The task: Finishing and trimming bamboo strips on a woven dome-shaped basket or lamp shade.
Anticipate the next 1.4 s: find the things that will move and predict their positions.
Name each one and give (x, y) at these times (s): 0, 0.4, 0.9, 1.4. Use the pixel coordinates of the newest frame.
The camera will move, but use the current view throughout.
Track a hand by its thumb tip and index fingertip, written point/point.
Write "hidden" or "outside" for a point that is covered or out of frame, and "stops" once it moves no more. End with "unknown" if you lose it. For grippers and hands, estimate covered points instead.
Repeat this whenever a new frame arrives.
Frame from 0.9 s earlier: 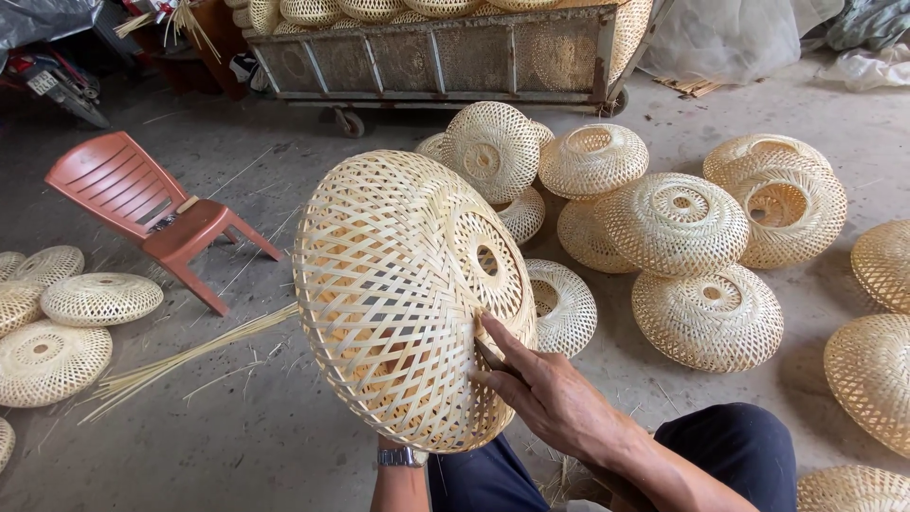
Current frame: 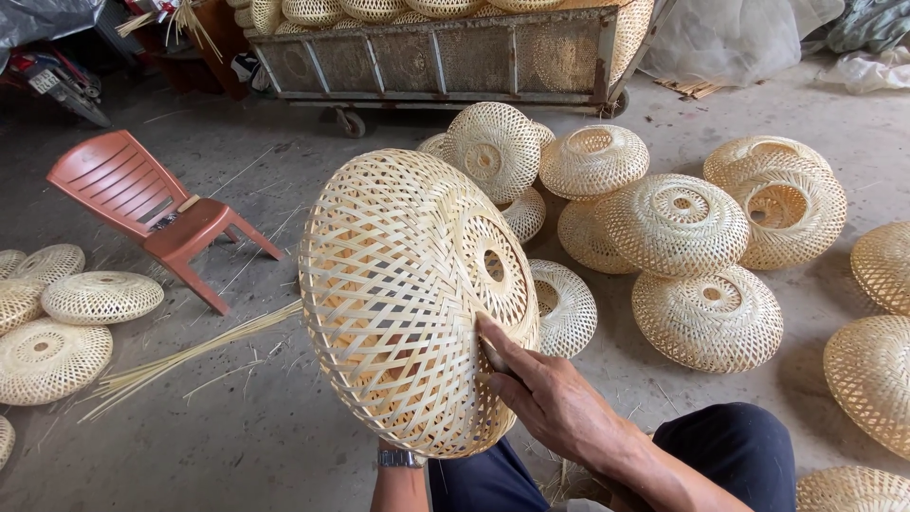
trimming knife: (549, 415) (557, 424) (566, 435) (576, 446)
left hand: (396, 407)/(409, 376) (390, 406)/(401, 373) (393, 392)/(400, 363) (398, 380)/(408, 353)
right hand: (490, 385)/(484, 319) (506, 371)/(494, 322) (581, 334)/(580, 293) (517, 376)/(514, 314)

